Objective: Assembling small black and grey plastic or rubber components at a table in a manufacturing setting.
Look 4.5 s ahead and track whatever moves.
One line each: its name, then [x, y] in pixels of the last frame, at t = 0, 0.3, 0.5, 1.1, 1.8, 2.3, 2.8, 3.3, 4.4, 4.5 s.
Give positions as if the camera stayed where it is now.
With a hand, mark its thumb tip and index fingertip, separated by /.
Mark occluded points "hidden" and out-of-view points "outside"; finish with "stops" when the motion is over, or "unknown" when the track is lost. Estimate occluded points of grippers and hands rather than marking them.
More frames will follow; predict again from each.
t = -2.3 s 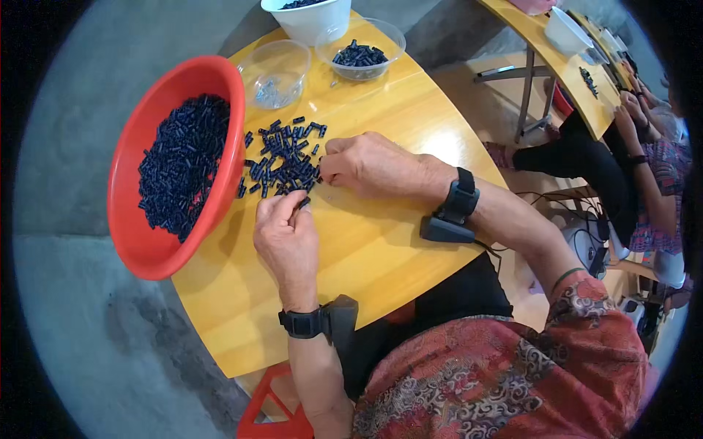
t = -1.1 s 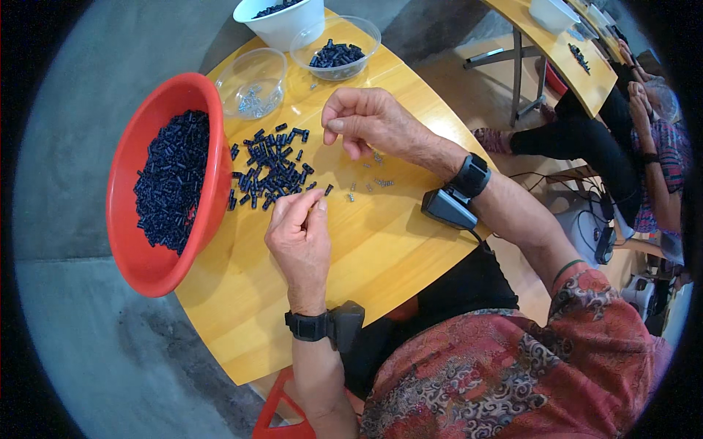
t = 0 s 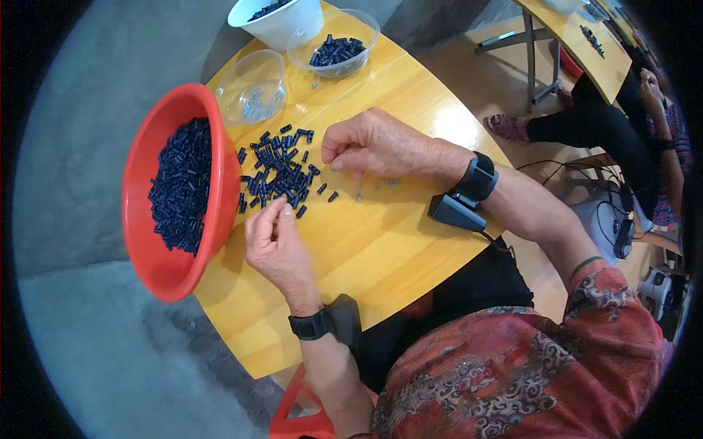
black plastic clip piece: [301, 212] [301, 212] [302, 209] [310, 211] [309, 209] [310, 208] [307, 210] [308, 202] [322, 193] [321, 196]
left hand: [290, 207]/[284, 200] [285, 210]/[280, 204] [296, 214]/[290, 207] [305, 211]/[305, 196] [302, 215]/[302, 202] [303, 215]/[302, 203] [300, 214]/[300, 203] [299, 211]/[299, 198] [316, 200]/[318, 189] [318, 204]/[321, 194]
right hand: [338, 165]/[335, 161] [338, 165]/[334, 165] [338, 165]/[334, 166] [331, 191]/[327, 191] [329, 206]/[324, 206] [327, 199]/[319, 206] [326, 191]/[322, 201] [321, 191]/[322, 197] [336, 191]/[330, 182] [337, 194]/[331, 186]

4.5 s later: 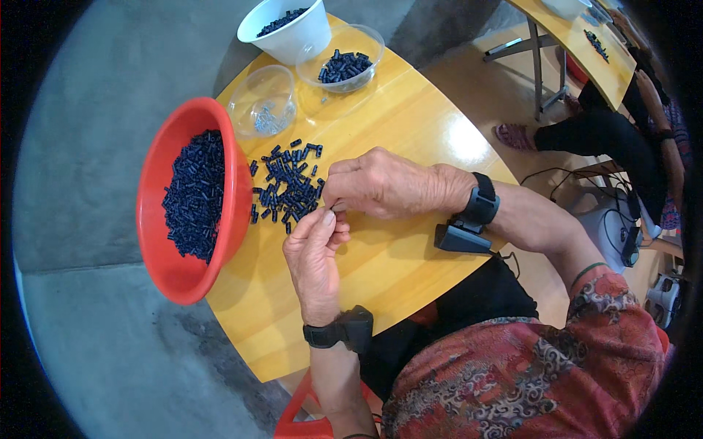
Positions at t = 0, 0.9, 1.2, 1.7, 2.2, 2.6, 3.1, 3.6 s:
black plastic clip piece: [330, 209] [335, 207] [331, 211] [335, 239] [348, 275] [349, 296] [350, 298] [329, 275]
small metal spring: hidden [325, 201] [323, 206] [328, 235] [340, 270] [344, 295] [350, 312] [332, 279]
left hand: [327, 216]/[330, 206] [331, 214]/[331, 205] [327, 222]/[329, 210] [332, 253]/[333, 237] [342, 288]/[342, 270] [348, 310]/[345, 290] [348, 310]/[345, 289] [331, 287]/[329, 271]
right hand: [345, 207]/[339, 199] [328, 194]/[328, 197] [328, 203]/[323, 203] [334, 227]/[325, 233] [341, 265]/[338, 264] [344, 288]/[344, 288] [354, 307]/[355, 298] [339, 269]/[335, 273]

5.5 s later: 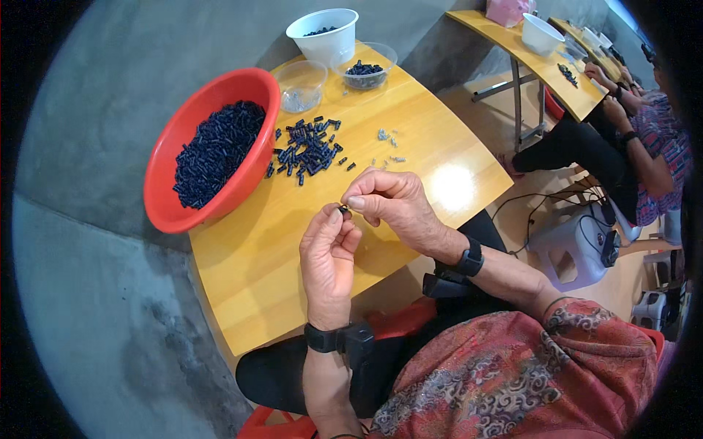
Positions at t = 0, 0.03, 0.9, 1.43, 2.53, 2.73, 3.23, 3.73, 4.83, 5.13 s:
black plastic clip piece: [342, 210] [342, 210] [352, 216] [358, 219] [356, 221] [361, 222] [361, 223] [355, 217] [336, 216] [336, 215]
black plastic clip piece: [351, 166] [351, 166] [351, 166] [351, 166] [351, 166] [351, 166] [351, 166] [349, 169] [336, 213] [336, 212]
small metal spring: [346, 206] [345, 207] [354, 214] [360, 219] [356, 219] hidden hidden hidden hidden hidden
left hand: [330, 214]/[332, 204] [331, 214]/[333, 204] [362, 225]/[364, 213] [357, 228]/[357, 218] [355, 228]/[352, 218] [358, 228]/[358, 220] [360, 227]/[361, 222] [350, 221]/[352, 215] [332, 220]/[335, 212] [331, 220]/[335, 210]
right hand: [352, 200]/[350, 203] [353, 201]/[350, 203] [366, 213]/[370, 211] [368, 219]/[365, 215] [363, 209]/[360, 212] [363, 212]/[364, 215] [365, 216]/[366, 218] [356, 163]/[356, 157] [347, 204]/[342, 204] [349, 205]/[344, 205]

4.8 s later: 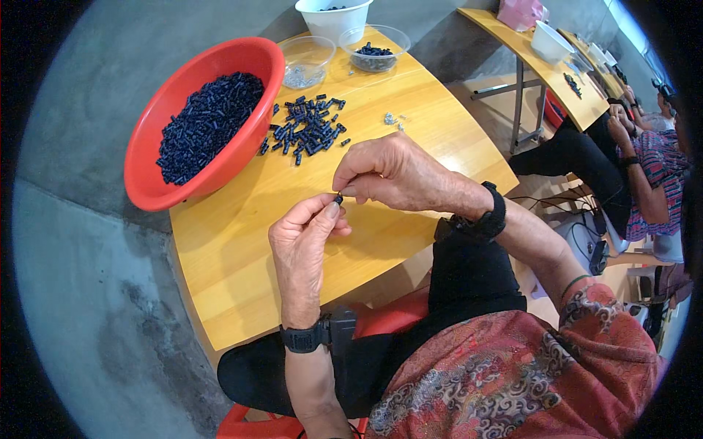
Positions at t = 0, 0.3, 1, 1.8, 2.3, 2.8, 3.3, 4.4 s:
black plastic clip piece: [337, 201] [337, 199] [340, 201] [345, 201] [344, 198] [353, 200] [354, 204] hidden
black plastic clip piece: [341, 196] [340, 195] [342, 200] [347, 199] [347, 195] [354, 199] [356, 203] hidden
left hand: [333, 205]/[336, 196] [332, 204]/[336, 194] [334, 203]/[336, 195] [340, 206]/[341, 198] [339, 204]/[342, 196] [346, 206]/[351, 200] [346, 207]/[349, 201] [362, 212]/[369, 207]
right hand: [352, 188]/[347, 188] [355, 189]/[349, 188] [356, 197]/[346, 193] [349, 191]/[352, 194] [354, 188]/[353, 191] [359, 193]/[358, 194] [361, 219]/[372, 200] [374, 224]/[384, 205]

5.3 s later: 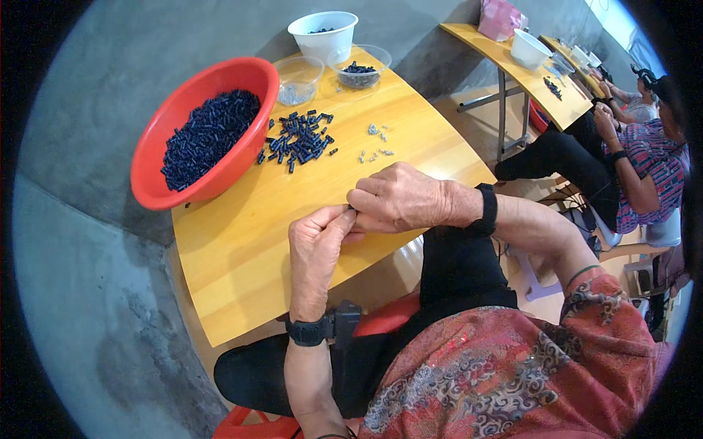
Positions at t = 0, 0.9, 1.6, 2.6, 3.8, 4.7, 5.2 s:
black plastic clip piece: hidden hidden hidden [318, 156] [362, 214] [355, 210] [345, 208]
small metal spring: hidden hidden [373, 156] [373, 156] [373, 156] [375, 159] [369, 180]
left hand: [351, 211]/[359, 209] [337, 207]/[346, 207] [308, 205]/[313, 198] unknown
right hand: [360, 221]/[371, 204] [366, 185]/[357, 170] [353, 107]/[348, 104] [326, 158]/[327, 151] [372, 218]/[372, 209] [382, 155]/[379, 150] [376, 172]/[378, 168]

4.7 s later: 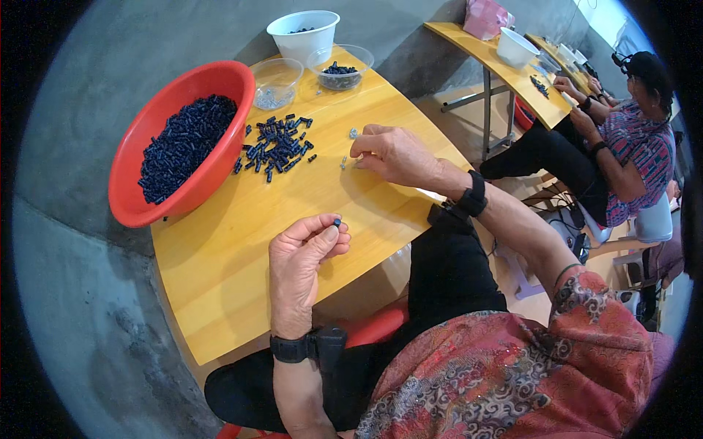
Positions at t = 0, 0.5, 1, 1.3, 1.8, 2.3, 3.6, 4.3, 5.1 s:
black plastic clip piece: [337, 222] [326, 221] [328, 222] [325, 221] [323, 223] [326, 220] [347, 226] [350, 227] [360, 226]
small metal spring: [357, 165] [351, 188] [343, 221] [341, 224] [343, 229] [338, 224] [352, 226] hidden hidden
left hand: [332, 230]/[335, 218] [323, 228]/[325, 217] [325, 229]/[326, 217] [322, 225]/[325, 213] [316, 218]/[320, 208] [315, 218]/[320, 211] [335, 223]/[334, 216] [340, 228]/[340, 219] [349, 230]/[350, 220]
right hand: [364, 161]/[361, 155] [358, 179]/[360, 175] [349, 216]/[348, 215] [344, 215]/[345, 216] [349, 223]/[347, 224] [346, 219]/[343, 214] [358, 223]/[350, 211] [356, 220]/[355, 211] [371, 231]/[373, 222]

